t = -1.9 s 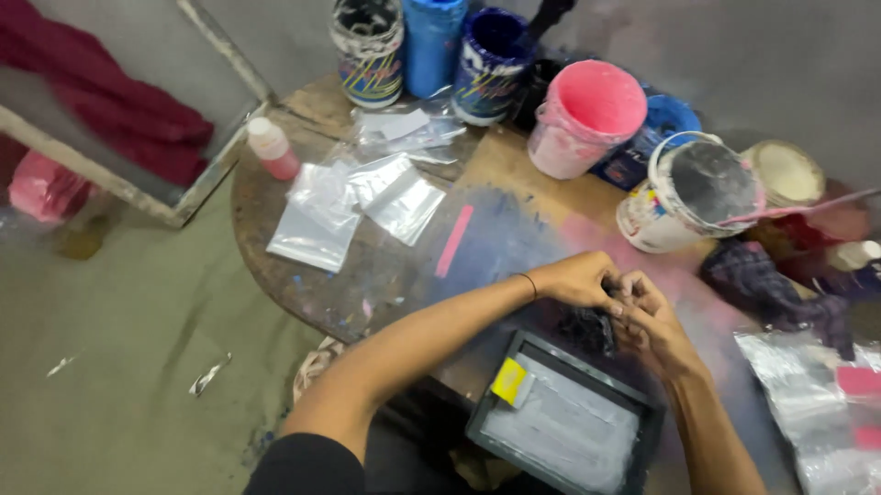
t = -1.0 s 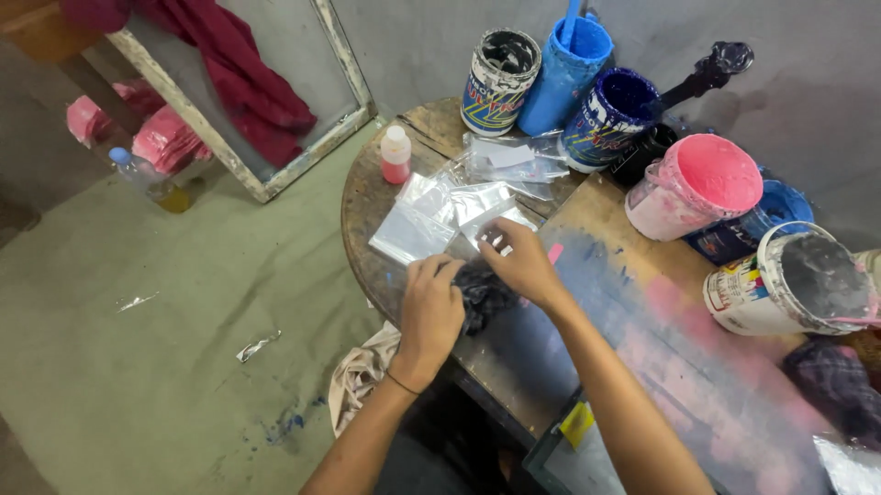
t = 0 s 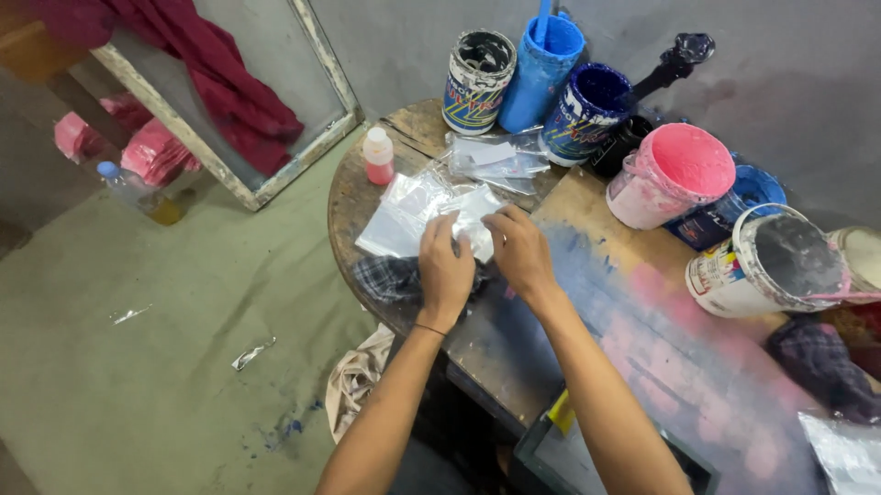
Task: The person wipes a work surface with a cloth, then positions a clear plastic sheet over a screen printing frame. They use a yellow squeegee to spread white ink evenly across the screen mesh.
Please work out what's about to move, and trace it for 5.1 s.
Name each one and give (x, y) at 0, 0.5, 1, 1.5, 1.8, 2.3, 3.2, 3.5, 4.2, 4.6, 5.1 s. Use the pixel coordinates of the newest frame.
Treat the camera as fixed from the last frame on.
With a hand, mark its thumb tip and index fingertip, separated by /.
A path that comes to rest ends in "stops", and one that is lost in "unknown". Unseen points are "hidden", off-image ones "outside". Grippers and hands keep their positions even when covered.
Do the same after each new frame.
clear plastic sheet: (472, 220) (493, 231) (504, 231) (545, 235) (556, 240) (591, 246) (669, 335) (681, 331) (741, 397) (750, 403) (734, 409)
left hand: (461, 233)/(458, 213) (480, 229)/(466, 231) (486, 237)/(479, 236) (454, 235)/(455, 226) (464, 247)/(474, 210) (502, 253)/(503, 242) (573, 311)/(583, 298) (578, 317)/(597, 299) (580, 340)/(596, 325) (589, 329)/(605, 312) (583, 333)/(598, 320)
right hand: (491, 224)/(483, 224) (499, 226)/(493, 226) (506, 229)/(504, 225) (575, 218)/(576, 207) (586, 219)/(589, 207) (634, 235)/(637, 223) (649, 359)/(669, 297) (634, 350)/(633, 333) (759, 455)/(823, 450) (773, 456)/(791, 440) (770, 465)/(779, 452)

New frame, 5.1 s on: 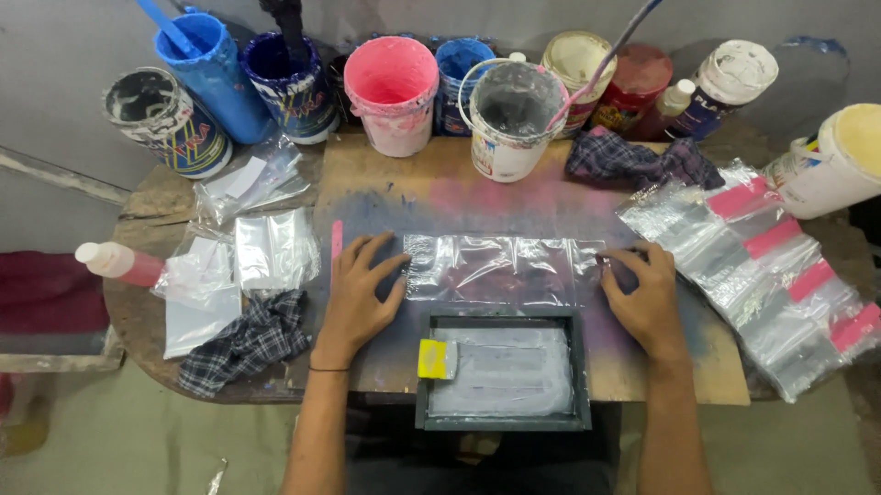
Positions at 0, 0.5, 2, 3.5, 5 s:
clear plastic sheet: (504, 271) (509, 270) (508, 266) (461, 285) (461, 285)
small dark screen printing frame: (501, 370) (501, 370) (501, 370) (502, 369) (430, 259)
left hand: (403, 279)/(409, 259) (405, 276)/(410, 258) (408, 279)/(411, 260) (396, 263)/(397, 248) (367, 249)/(367, 243)
right hand: (605, 269)/(604, 254) (617, 268)/(609, 252) (607, 270)/(607, 257) (486, 316)/(478, 302) (466, 245)/(476, 236)

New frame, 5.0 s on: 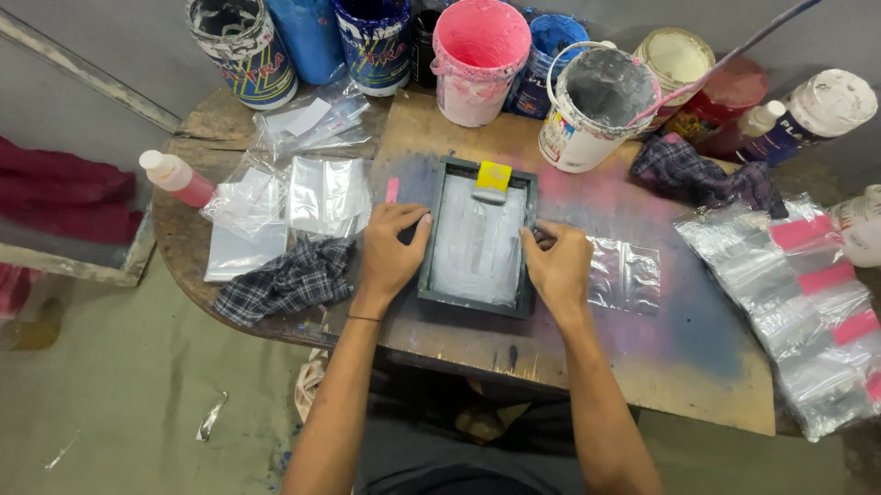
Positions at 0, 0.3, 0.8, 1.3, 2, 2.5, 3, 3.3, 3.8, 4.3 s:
yellow squeegee: (493, 179) (493, 179) (493, 179) (489, 178) (482, 195) (474, 272) (490, 181) (482, 212) (470, 258) (473, 230)
right hand: (522, 231)/(533, 224) (519, 232)/(531, 225) (514, 233)/(531, 228) (502, 180)/(506, 155) (495, 202)/(486, 192) (491, 280)/(478, 278) (501, 188)/(499, 180) (504, 217)/(490, 217) (489, 260)/(476, 259) (487, 243)/(479, 240)

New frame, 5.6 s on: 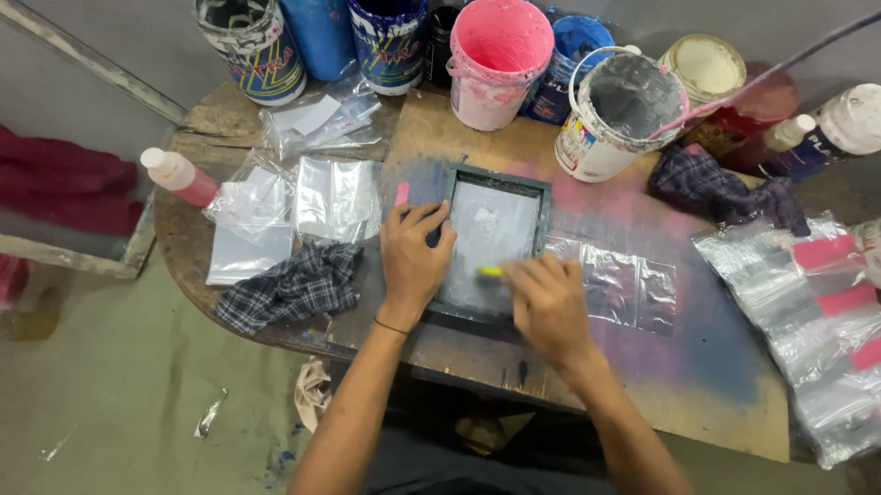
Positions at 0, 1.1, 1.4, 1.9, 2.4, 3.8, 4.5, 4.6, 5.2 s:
yellow squeegee: (490, 272) (492, 227) (484, 232) (491, 224) (487, 277) (489, 205) (490, 201) (491, 189) (469, 271)
right hand: (510, 278)/(501, 274) (510, 232)/(503, 226) (498, 240)/(490, 239) (513, 225)/(503, 227) (510, 287)/(495, 276) (502, 212)/(495, 204) (507, 205)/(499, 197) (502, 191)/(498, 181) (486, 272)/(476, 270)

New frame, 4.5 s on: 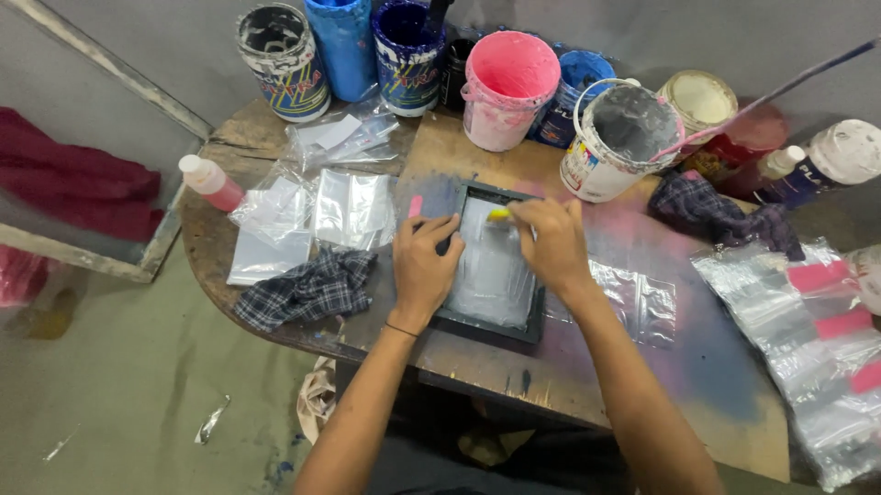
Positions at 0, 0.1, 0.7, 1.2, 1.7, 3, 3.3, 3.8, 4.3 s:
yellow squeegee: (498, 214) (499, 204) (477, 279) (498, 237) (498, 247) (499, 231) (513, 234) (514, 240) (513, 248)
left hand: (457, 232)/(458, 218) (457, 232)/(459, 217) (457, 232)/(458, 218) (457, 232)/(458, 218) (459, 233)/(459, 219) (477, 235)/(478, 208) (492, 241)/(503, 231) (493, 242)/(508, 236) (493, 252)/(509, 243)
right hand: (514, 219)/(506, 212) (509, 206)/(506, 196) (493, 280)/(484, 279) (513, 239)/(505, 233) (517, 253)/(507, 247) (523, 242)/(506, 231) (519, 242)/(519, 225) (547, 234)/(556, 210) (542, 236)/(556, 208)

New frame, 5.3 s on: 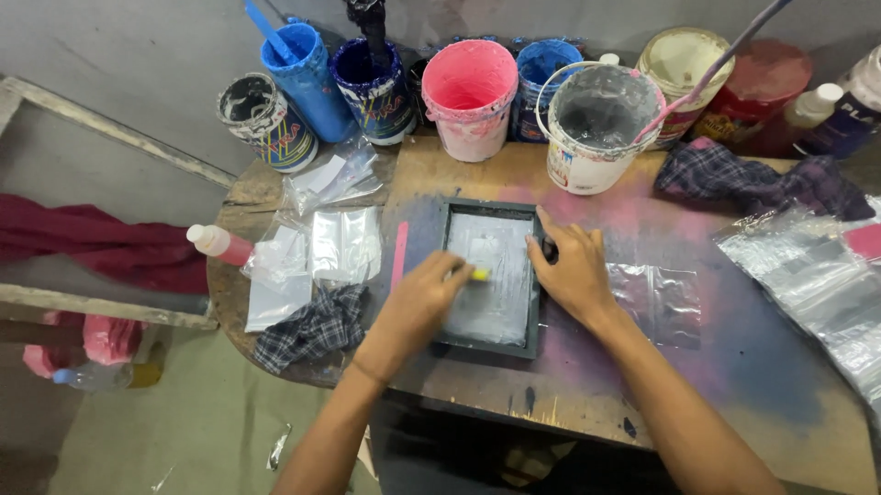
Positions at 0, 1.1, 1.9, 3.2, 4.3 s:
yellow squeegee: (478, 275) (481, 294) (488, 255) (510, 226) (509, 315)
left hand: (458, 281)/(470, 277) (466, 310)/(478, 304) (473, 267)/(482, 263) (491, 234)/(505, 227) (487, 318)/(501, 312)

